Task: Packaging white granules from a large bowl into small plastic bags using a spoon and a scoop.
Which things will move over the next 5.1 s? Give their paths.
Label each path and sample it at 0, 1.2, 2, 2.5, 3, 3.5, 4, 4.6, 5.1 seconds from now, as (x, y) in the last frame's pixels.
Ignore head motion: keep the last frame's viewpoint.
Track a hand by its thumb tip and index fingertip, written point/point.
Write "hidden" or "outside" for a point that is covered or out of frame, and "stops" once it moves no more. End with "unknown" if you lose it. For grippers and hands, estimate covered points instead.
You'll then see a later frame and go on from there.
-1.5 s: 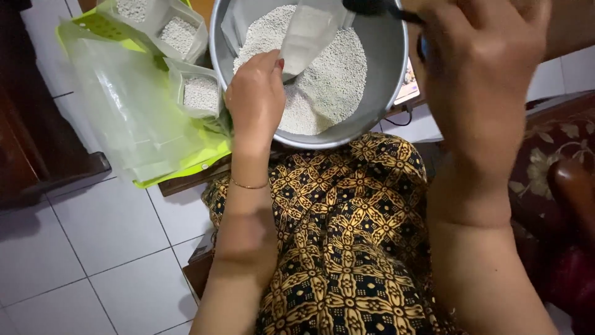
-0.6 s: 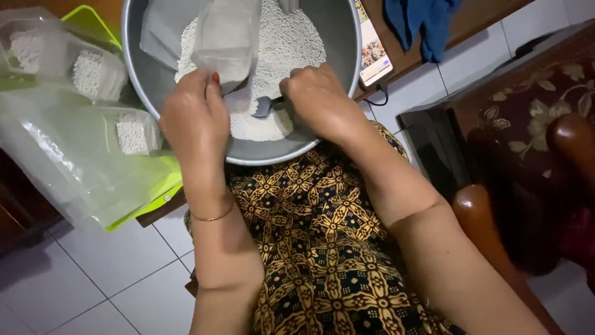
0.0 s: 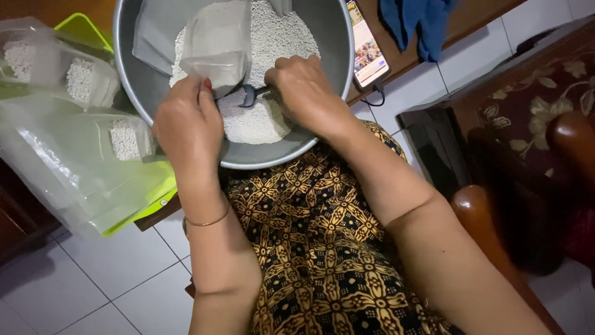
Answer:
black plastic spoon: (258, 91) (276, 96) (276, 96) (276, 96) (276, 96) (276, 96) (267, 99) (267, 95) (292, 103)
blue cloth: (417, 20) (401, 1) (436, 15) (436, 15) (436, 15) outside (350, 57) stops
right hand: (299, 87)/(282, 98) (409, 4)/outside (385, 34)/(354, 5) (385, 36)/(356, 10) (384, 32)/(345, 13) (420, 17)/outside (299, 82)/(292, 77) (299, 86)/(291, 92) (317, 92)/(307, 98)

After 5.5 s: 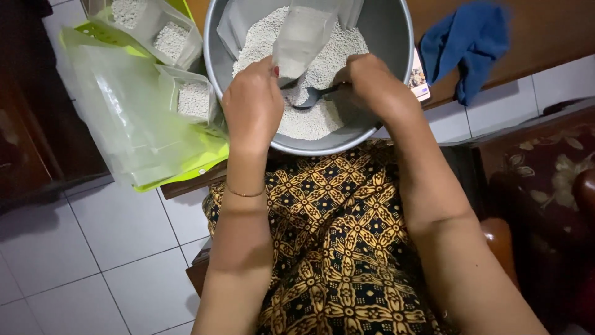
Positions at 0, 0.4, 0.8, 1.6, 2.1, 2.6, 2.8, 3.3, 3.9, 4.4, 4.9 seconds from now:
black plastic spoon: (325, 91) (362, 77) (353, 18) (360, 66) (340, 77) (383, 51) (393, 14) (389, 20) (352, 79) (339, 84) (377, 61)
right hand: (357, 89)/(337, 85) (388, 79)/(380, 64) (392, 20)/(384, 12) (394, 75)/(378, 79) (364, 81)/(354, 80) (413, 57)/(409, 46) (418, 24)/(417, 22) (423, 35)/(414, 29) (381, 82)/(370, 93) (358, 84)/(352, 80) (404, 64)/(400, 59)

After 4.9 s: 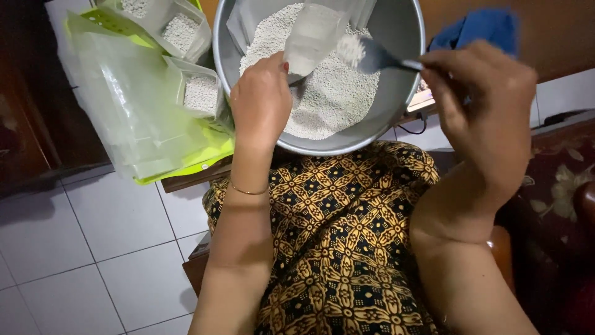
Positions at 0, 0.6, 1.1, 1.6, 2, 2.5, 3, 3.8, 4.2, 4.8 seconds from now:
black plastic spoon: (392, 61) (399, 32) (350, 87) (328, 88) (332, 88) (368, 81) (366, 10) (370, 59) (356, 74) (343, 86)
clear plastic bag: (313, 38) (315, 39) (316, 39) (315, 40) (314, 39) (313, 37) (316, 38) (312, 39) (310, 46) (308, 53)
left hand: (273, 72)/(286, 74) (272, 73)/(287, 64) (273, 74)/(286, 71) (275, 75)/(287, 64) (271, 75)/(284, 70) (272, 76)/(283, 71) (275, 75)/(287, 63) (277, 66)/(287, 67) (280, 70)/(284, 60) (267, 75)/(283, 69)
right hand: (420, 65)/(417, 61) (422, 39)/(424, 41) (378, 93)/(370, 99) (356, 89)/(342, 90) (357, 90)/(343, 83) (393, 82)/(387, 79) (398, 8)/(397, 14) (398, 65)/(396, 73) (392, 85)/(382, 83) (380, 82)/(365, 79)

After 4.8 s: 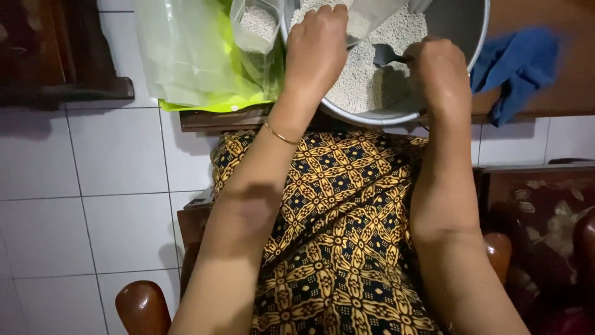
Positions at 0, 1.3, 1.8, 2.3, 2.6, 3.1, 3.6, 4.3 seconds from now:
black plastic spoon: (398, 59) hidden (343, 73) (343, 73) (343, 73) (342, 54) (359, 55) (356, 71)
clear plastic bag: (370, 15) (364, 16) (338, 38) (336, 41) (328, 33) (338, 20) (342, 19) (357, 9)
left hand: (320, 30)/(337, 28) (321, 22)/(334, 27) (301, 42)/(312, 46) (280, 41)/(290, 48) (293, 26)/(303, 35) (298, 24)/(307, 38) (304, 26)/(315, 27) (315, 23)/(321, 34)
right hand: (426, 71)/(411, 66) (505, 21)/outside (467, 49)/(467, 51) (501, 79)/(503, 60) (403, 56)/(397, 47) (358, 77)/(369, 84) (417, 70)/(390, 44) (389, 79)/(372, 78)

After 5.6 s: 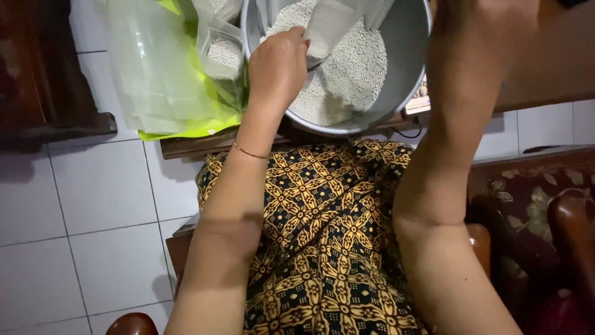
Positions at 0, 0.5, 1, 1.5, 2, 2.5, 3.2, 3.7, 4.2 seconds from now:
black plastic spoon: hidden (421, 18) (440, 13) (365, 44) (376, 39) (375, 63) (348, 77) (365, 70) (349, 77)
clear plastic bag: (329, 26) (337, 20) (338, 18) (334, 29) (321, 28) (307, 23) (312, 26) stops
left hand: (296, 43)/(304, 51) (303, 34)/(311, 32) (301, 28)/(311, 27) (281, 46)/(293, 60) (288, 32)/(301, 34) (283, 24)/(283, 35) (285, 24)/(285, 43) (284, 24)/(286, 41) (287, 27)/(289, 38)

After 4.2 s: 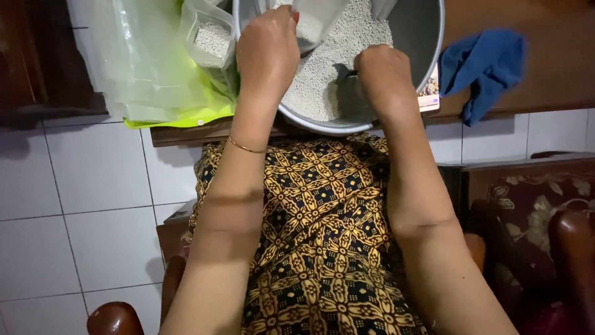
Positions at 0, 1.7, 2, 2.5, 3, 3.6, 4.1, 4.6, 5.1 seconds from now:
black plastic spoon: (351, 73) hidden (373, 59) (361, 65) (354, 77) (359, 71) (434, 33) outside (399, 42)
clear plastic bag: (319, 19) (332, 11) (329, 11) (327, 17) (329, 19) (328, 16) (333, 15) (340, 18) (327, 16)
left hand: (290, 17)/(292, 29) (295, 18)/(302, 36) (292, 17)/(298, 37) (293, 22)/(301, 21) (292, 24)/(301, 26) (292, 23)/(301, 24) (292, 25)/(302, 37) (299, 27)/(314, 26) (291, 15)/(302, 16)

